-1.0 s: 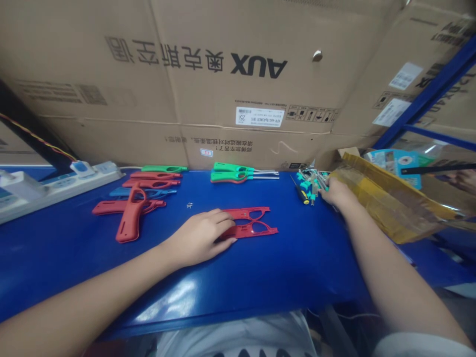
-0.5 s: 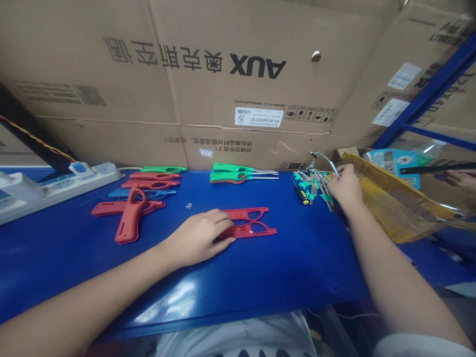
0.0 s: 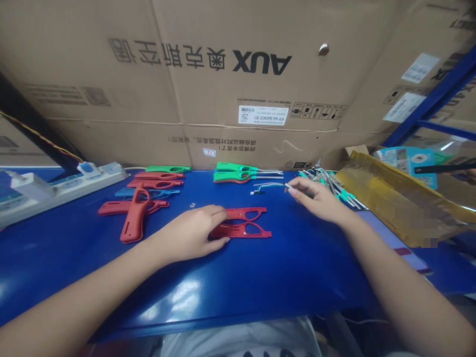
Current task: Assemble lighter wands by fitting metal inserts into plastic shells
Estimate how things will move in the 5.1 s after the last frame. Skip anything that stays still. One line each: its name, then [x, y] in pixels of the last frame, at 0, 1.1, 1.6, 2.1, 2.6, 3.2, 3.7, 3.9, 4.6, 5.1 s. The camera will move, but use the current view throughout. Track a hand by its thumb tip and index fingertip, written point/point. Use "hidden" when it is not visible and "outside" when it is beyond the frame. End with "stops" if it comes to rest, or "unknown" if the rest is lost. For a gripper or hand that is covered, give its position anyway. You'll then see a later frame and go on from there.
metal nozzle tube with wires and green collar: [292, 187] [275, 213] [278, 227] [281, 230] [277, 230] [270, 231] [270, 234] [269, 236] [269, 239] hidden
left hand: [226, 236]/[230, 224] [233, 230]/[240, 218] [234, 227]/[242, 221] [236, 228]/[243, 223] [237, 230]/[245, 225] [237, 228]/[243, 226] [237, 229]/[241, 226] [237, 229]/[242, 227] [236, 230]/[240, 229] [235, 232]/[241, 228]
right hand: [289, 189]/[287, 191] [275, 218]/[261, 210] [275, 231]/[262, 231] [276, 232]/[267, 233] [274, 230]/[268, 235] [281, 235]/[281, 242] [276, 235]/[279, 241] [277, 238]/[279, 245] [259, 241]/[252, 237] [258, 239]/[254, 238]

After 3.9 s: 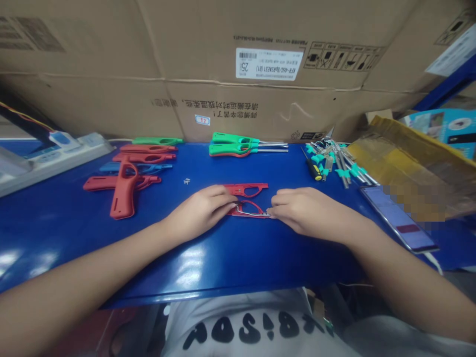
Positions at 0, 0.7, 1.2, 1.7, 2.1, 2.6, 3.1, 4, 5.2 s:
metal nozzle tube with wires and green collar: [269, 213] [269, 216] hidden hidden hidden [274, 208] [276, 212] [274, 205] [284, 209]
left hand: [235, 206]/[239, 203] [233, 207]/[237, 206] [232, 209]/[239, 204] [233, 220]/[240, 206] [224, 215]/[237, 202] [237, 220]/[245, 202] [239, 221]/[251, 211] [235, 223]/[250, 216] [232, 222]/[248, 217]
right hand: [277, 215]/[279, 222] [257, 218]/[251, 214] [257, 216]/[253, 215] [255, 216]/[252, 214] [256, 215]/[252, 213] [257, 208]/[257, 208] [260, 217]/[253, 213] [263, 211]/[264, 213] [279, 209]/[277, 210]

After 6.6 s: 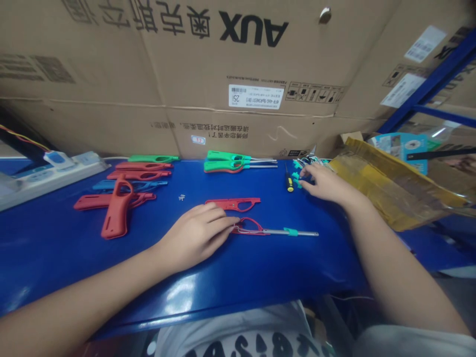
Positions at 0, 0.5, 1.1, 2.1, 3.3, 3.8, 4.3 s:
red plastic shell half: [245, 227] [246, 227] [245, 230] [237, 232] [229, 234] [228, 234] [234, 229]
small green trigger: hidden [296, 174] [274, 200] [247, 225] [243, 229] stops
left hand: [230, 229]/[240, 223] [234, 234]/[239, 232] [235, 238]/[236, 239] [235, 239]/[239, 233] [236, 237]/[239, 229] [237, 237]/[241, 224] [228, 242]/[245, 226]
right hand: [302, 183]/[299, 179] [292, 179]/[295, 172] [280, 198]/[274, 195] [255, 226]/[256, 228] [255, 231]/[257, 236] stops

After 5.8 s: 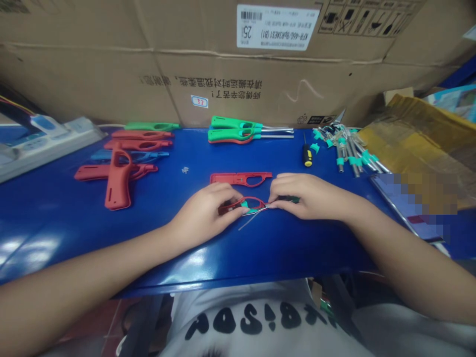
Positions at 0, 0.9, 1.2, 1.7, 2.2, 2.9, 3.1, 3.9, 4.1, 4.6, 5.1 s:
red plastic shell half: [239, 206] [245, 197] [243, 198] [244, 198] [250, 200] [250, 200] [249, 200] [250, 199] [252, 200] [253, 198] [233, 207]
metal nozzle tube with wires and green collar: [287, 199] [286, 200] [286, 196] [289, 193] [307, 193] stops
small green trigger: [248, 207] [255, 196] stops
clear gas cartridge: hidden hidden hidden hidden hidden hidden hidden hidden hidden [288, 151] [256, 195]
left hand: [248, 209]/[245, 205] [237, 206]/[253, 201] [238, 207]/[253, 204] [238, 207]/[253, 204] [236, 208]/[247, 201] [234, 209]/[245, 199] [236, 208]/[245, 199] [235, 206]/[246, 197] [235, 209]/[251, 197] [233, 209]/[250, 197] [251, 208]/[259, 185]
right hand: [272, 206]/[274, 209] [271, 206]/[263, 208] [271, 201]/[269, 203] [273, 193]/[268, 194] [332, 149]/[325, 134] [334, 148]/[331, 137] [334, 147]/[330, 143] [340, 142]/[336, 135] [335, 137]/[331, 131] [282, 156]/[286, 154] [251, 205]/[255, 199]

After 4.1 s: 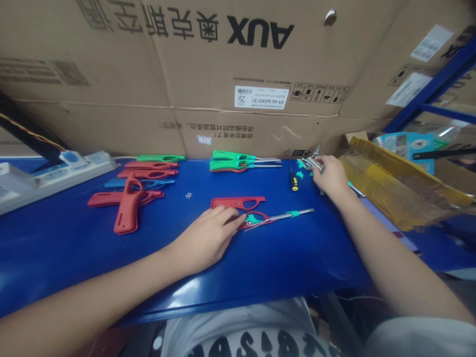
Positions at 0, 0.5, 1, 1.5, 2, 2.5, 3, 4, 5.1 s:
red plastic shell half: [248, 221] [249, 219] [226, 226] stops
clear gas cartridge: hidden [276, 179] [252, 217] [244, 227] [247, 226] [249, 227] [251, 230] [248, 222] [249, 223]
left hand: [234, 230]/[248, 219] [232, 231]/[247, 219] [248, 228]/[254, 208] [246, 218]/[245, 217] [249, 229]/[251, 230] [250, 237]/[252, 233] [252, 241]/[254, 238] [248, 232]/[241, 226] [248, 232]/[250, 224]
right hand: [314, 167]/[311, 162] [271, 184]/[276, 182] [248, 225]/[251, 220] [249, 240]/[249, 236] [256, 221]/[254, 222] [257, 225]/[250, 220] [257, 234]/[257, 227] [256, 224]/[256, 220] [260, 220]/[262, 222]

